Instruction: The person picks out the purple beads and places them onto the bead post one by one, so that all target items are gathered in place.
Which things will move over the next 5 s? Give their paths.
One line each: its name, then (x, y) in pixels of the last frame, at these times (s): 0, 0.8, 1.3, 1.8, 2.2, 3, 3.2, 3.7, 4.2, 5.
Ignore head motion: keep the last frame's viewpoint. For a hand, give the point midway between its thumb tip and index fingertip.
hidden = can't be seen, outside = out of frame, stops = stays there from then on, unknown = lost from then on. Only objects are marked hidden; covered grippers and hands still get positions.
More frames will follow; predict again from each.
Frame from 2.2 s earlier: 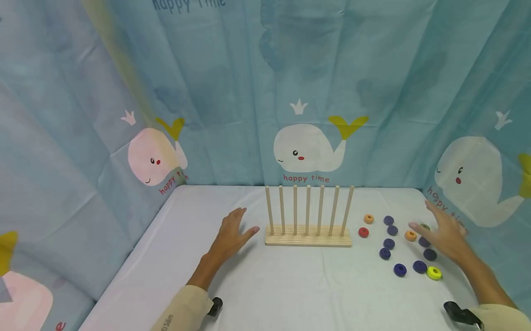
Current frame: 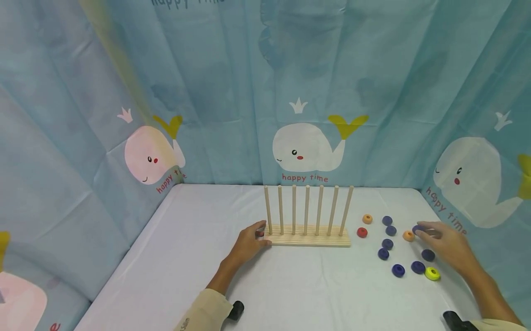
purple bead: (419, 230) (399, 218) (387, 213) (374, 206) (361, 201) (328, 195) (319, 196) (299, 193) (281, 189) (272, 186)
right hand: (416, 231) (397, 219) (385, 214) (373, 207) (359, 203) (323, 198) (314, 198) (294, 194) (276, 190) (265, 187)

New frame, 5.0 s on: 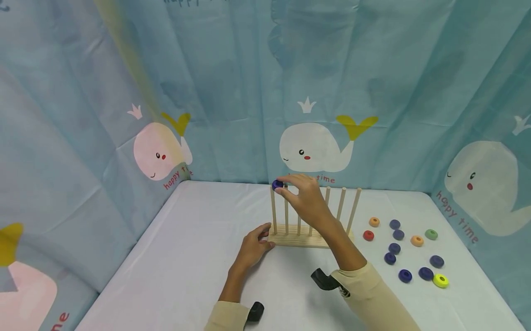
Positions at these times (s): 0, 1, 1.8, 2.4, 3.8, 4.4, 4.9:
purple bead: (278, 186) (272, 186) (276, 232) stops
right hand: (271, 186) (266, 186) (287, 184) (321, 190) (409, 224) (425, 231) (432, 238)

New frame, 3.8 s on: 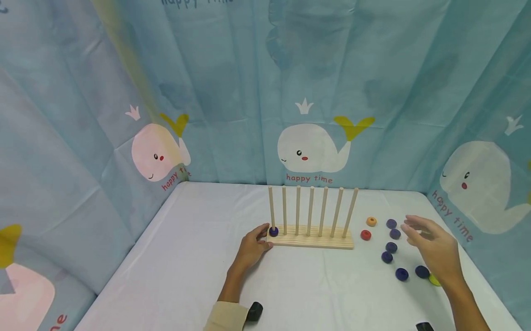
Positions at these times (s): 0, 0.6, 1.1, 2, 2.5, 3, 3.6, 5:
purple bead: (432, 260) (432, 260) (432, 260) (432, 260) (432, 260) (432, 260) (431, 253) (390, 218)
right hand: (405, 223) (421, 230) (428, 237) (434, 255) (434, 259) (432, 258) (431, 252) (388, 217)

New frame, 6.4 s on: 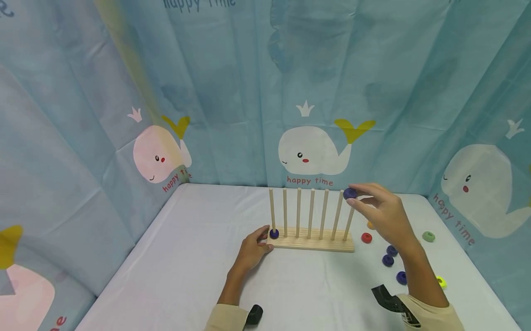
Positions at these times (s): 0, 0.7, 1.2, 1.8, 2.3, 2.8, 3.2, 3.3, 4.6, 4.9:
purple bead: (350, 194) (329, 191) (313, 191) (295, 194) (283, 193) (276, 190) (275, 189) (275, 188) (274, 230) (274, 230)
right hand: (347, 196) (325, 193) (308, 193) (289, 195) (278, 195) (270, 192) (268, 191) (268, 189) (274, 188) (286, 193)

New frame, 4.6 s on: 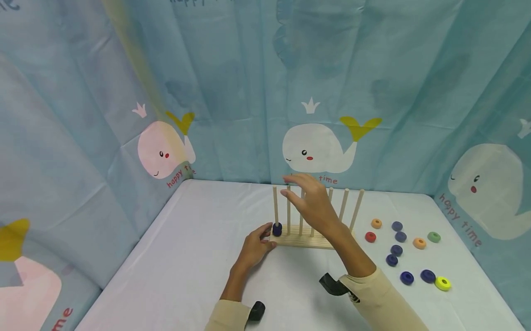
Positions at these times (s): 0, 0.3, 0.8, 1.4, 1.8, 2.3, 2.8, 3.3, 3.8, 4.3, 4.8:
right hand: (278, 186) (290, 191) (322, 204) (357, 217) (389, 227) (418, 233) (420, 242) (428, 254) (426, 264) (424, 269) (425, 272)

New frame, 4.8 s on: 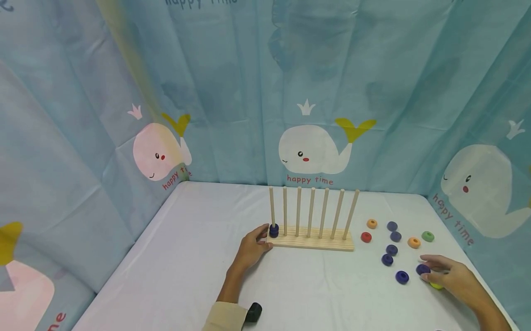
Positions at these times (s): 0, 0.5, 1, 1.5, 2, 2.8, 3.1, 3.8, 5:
purple bead: (423, 270) (423, 264) (418, 255) (407, 247) (397, 238) (381, 223) (374, 218) (355, 205) (310, 190)
right hand: (419, 271) (419, 264) (416, 256) (404, 247) (396, 238) (377, 224) (371, 219) (352, 208) (305, 192)

